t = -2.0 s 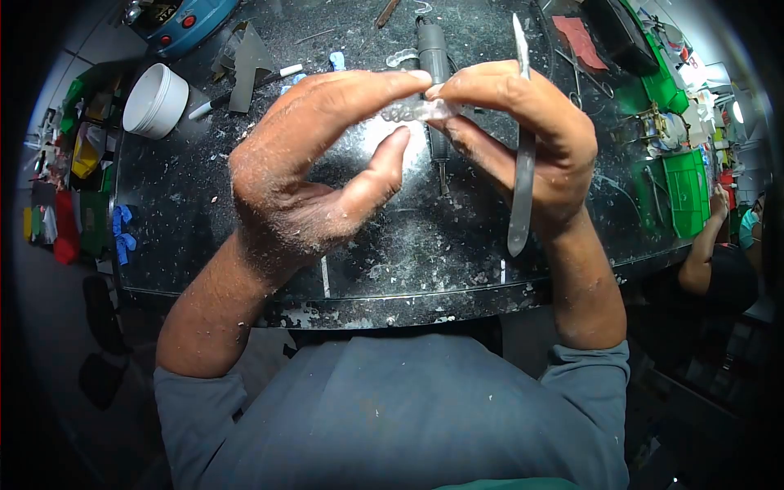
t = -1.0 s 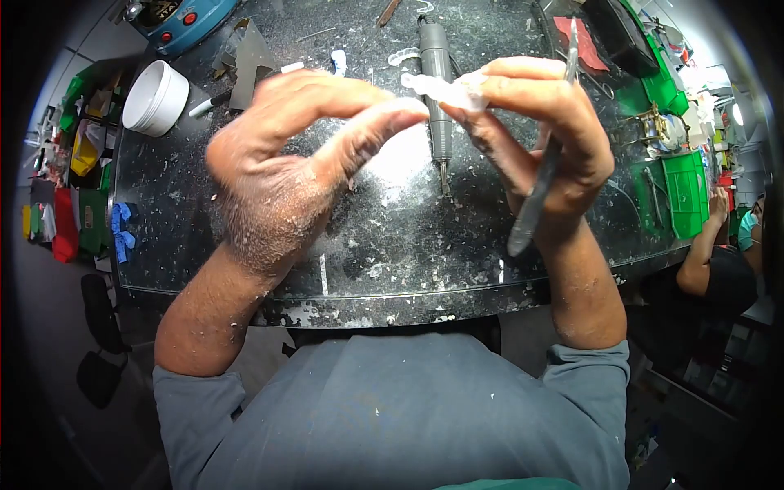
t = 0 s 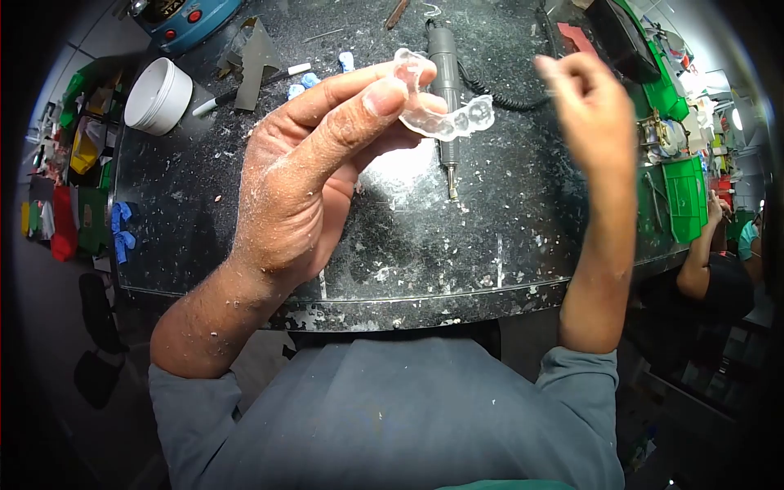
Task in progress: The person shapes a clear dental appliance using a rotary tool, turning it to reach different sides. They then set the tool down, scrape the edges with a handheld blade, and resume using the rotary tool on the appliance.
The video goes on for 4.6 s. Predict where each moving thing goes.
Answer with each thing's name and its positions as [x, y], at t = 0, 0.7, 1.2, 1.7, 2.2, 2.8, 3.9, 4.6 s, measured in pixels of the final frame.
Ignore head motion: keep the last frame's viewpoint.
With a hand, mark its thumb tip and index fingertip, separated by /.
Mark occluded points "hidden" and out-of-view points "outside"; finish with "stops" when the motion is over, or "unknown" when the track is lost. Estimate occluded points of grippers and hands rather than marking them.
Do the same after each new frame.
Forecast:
clear dental appliance: [439, 124] [437, 110] [432, 70] [433, 71] [430, 71] [411, 77] [440, 68] [439, 76]
gray rotary tool: [446, 81] [582, 87] [551, 194] [553, 205] [557, 209] [550, 221] [568, 216] [579, 214]
left hand: [362, 99]/[407, 64] [369, 90]/[396, 46] [378, 128]/[382, 69] [380, 130]/[390, 84] [373, 132]/[386, 88] [379, 131]/[373, 92] [375, 130]/[389, 87] [371, 134]/[384, 96]
right hand: [541, 58]/[555, 79] [589, 86]/[548, 56] [474, 183]/[517, 122] [451, 197]/[490, 132] [458, 203]/[499, 137] [445, 202]/[497, 137] [454, 187]/[503, 133] [470, 200]/[510, 138]

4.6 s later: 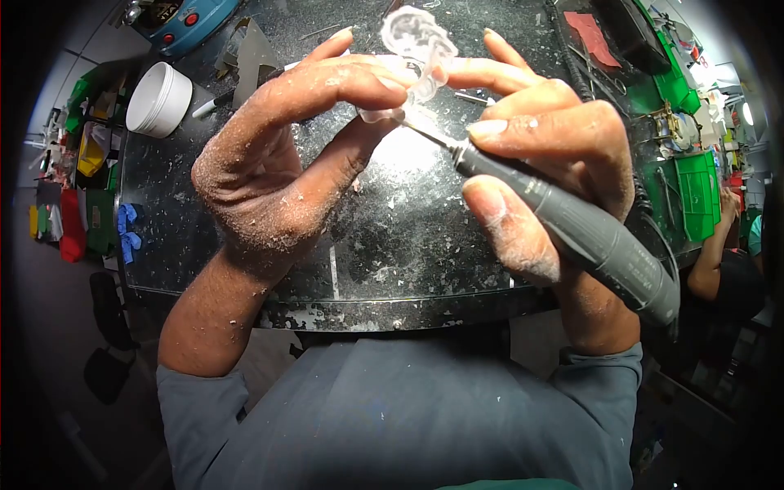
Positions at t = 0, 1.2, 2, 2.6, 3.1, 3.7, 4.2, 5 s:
clear dental appliance: [426, 66] [431, 73] [435, 89] [425, 103] [409, 85] [410, 84] [409, 83] [414, 90]
gray rotary tool: [576, 220] [601, 214] [575, 203] [556, 205] [558, 200] [553, 208] [561, 210] [560, 217]
left hand: [359, 132]/[366, 91] [376, 126]/[392, 106] [383, 140]/[390, 71] [371, 109]/[393, 81] [359, 108]/[373, 74] [377, 130]/[368, 95] [377, 134]/[358, 97] [381, 137]/[370, 107]
right hand: [460, 200]/[502, 131] [503, 174]/[541, 112] [457, 117]/[483, 91] [460, 123]/[483, 81] [466, 141]/[505, 94] [457, 163]/[481, 111] [439, 160]/[466, 127] [451, 174]/[484, 130]

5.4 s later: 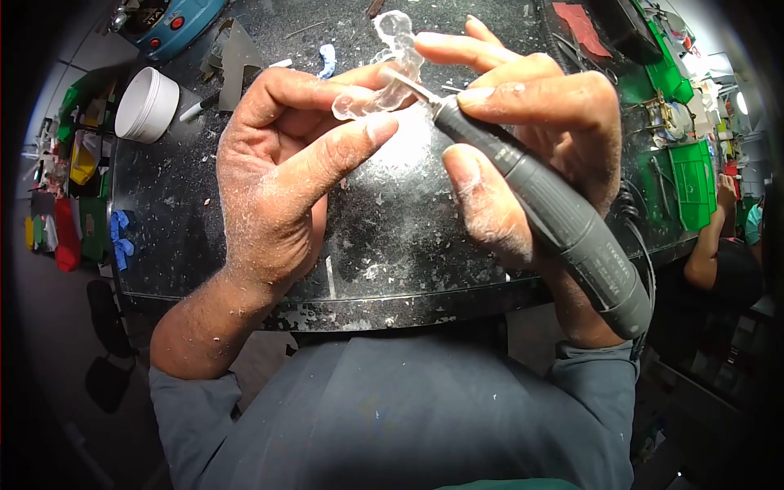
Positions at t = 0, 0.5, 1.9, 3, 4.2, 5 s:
clear dental appliance: [394, 83] [390, 81] [404, 99] [419, 104] [365, 76] [365, 80]
gray rotary tool: [554, 206] [550, 212] [574, 176] [589, 148] [561, 190] [559, 193]
left hand: [366, 141]/[347, 101] [360, 136]/[338, 99] [384, 137]/[374, 85] [367, 138]/[378, 57] [299, 84]/[365, 67] [326, 105]/[360, 68]
right hand: [428, 175]/[448, 133] [425, 182]/[434, 137] [432, 126]/[457, 50] [450, 88]/[481, 23] [462, 124]/[501, 57] [439, 140]/[471, 69]

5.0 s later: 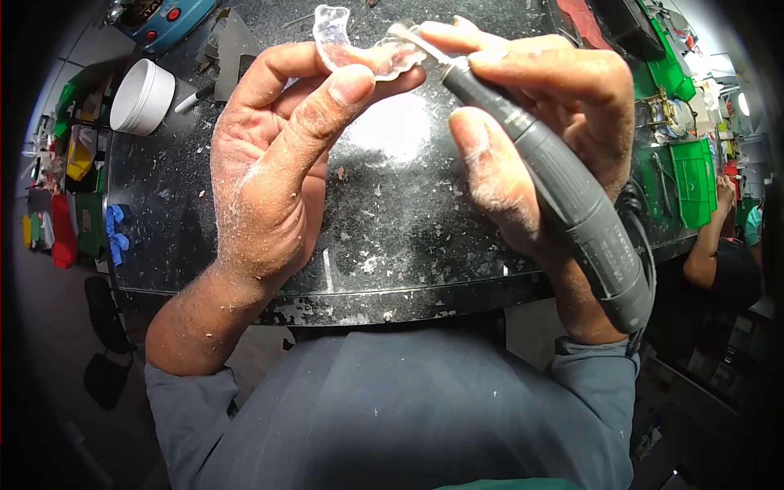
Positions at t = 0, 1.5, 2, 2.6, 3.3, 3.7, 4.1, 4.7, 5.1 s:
clear dental appliance: [365, 64] [426, 99] [405, 97] [392, 77] [393, 81] [395, 80] [390, 80] [380, 78] [381, 77]
gray rotary tool: [568, 184] [602, 162] [588, 163] [565, 185] [559, 204] [558, 203] [549, 207] [536, 215] [542, 221]
left hand: [323, 89]/[360, 52] [388, 148]/[417, 116] [378, 113]/[389, 73] [366, 110]/[371, 79] [368, 111]/[372, 76] [369, 107]/[371, 69] [373, 112]/[365, 74] [367, 115]/[361, 72] [359, 109]/[356, 64]
right hand: [442, 127]/[478, 51] [490, 146]/outside [460, 121]/outside [424, 166]/[509, 9] [424, 171]/[461, 23] [419, 175]/[456, 40] [418, 185]/[451, 56] [407, 198]/[445, 82] [408, 196]/[440, 92]

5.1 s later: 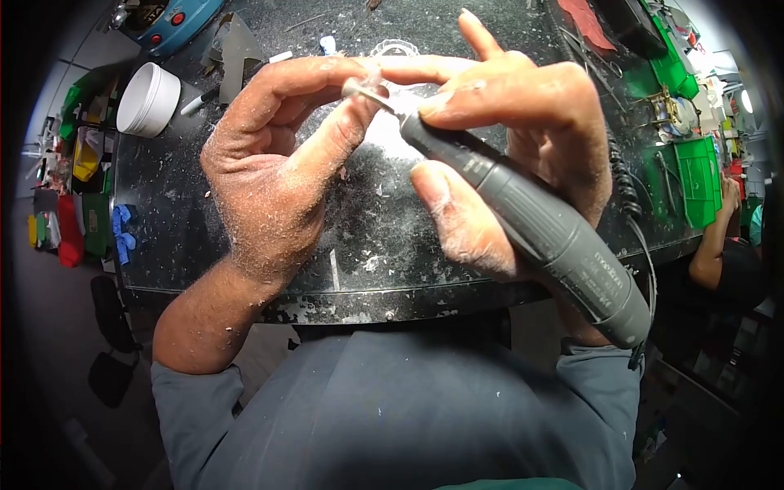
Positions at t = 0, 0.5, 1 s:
left hand: [357, 110]/[353, 67] [373, 116]/[358, 71] [360, 112]/[356, 69]
right hand: [404, 194]/[432, 92] [408, 190]/[432, 98] [402, 205]/[420, 125]

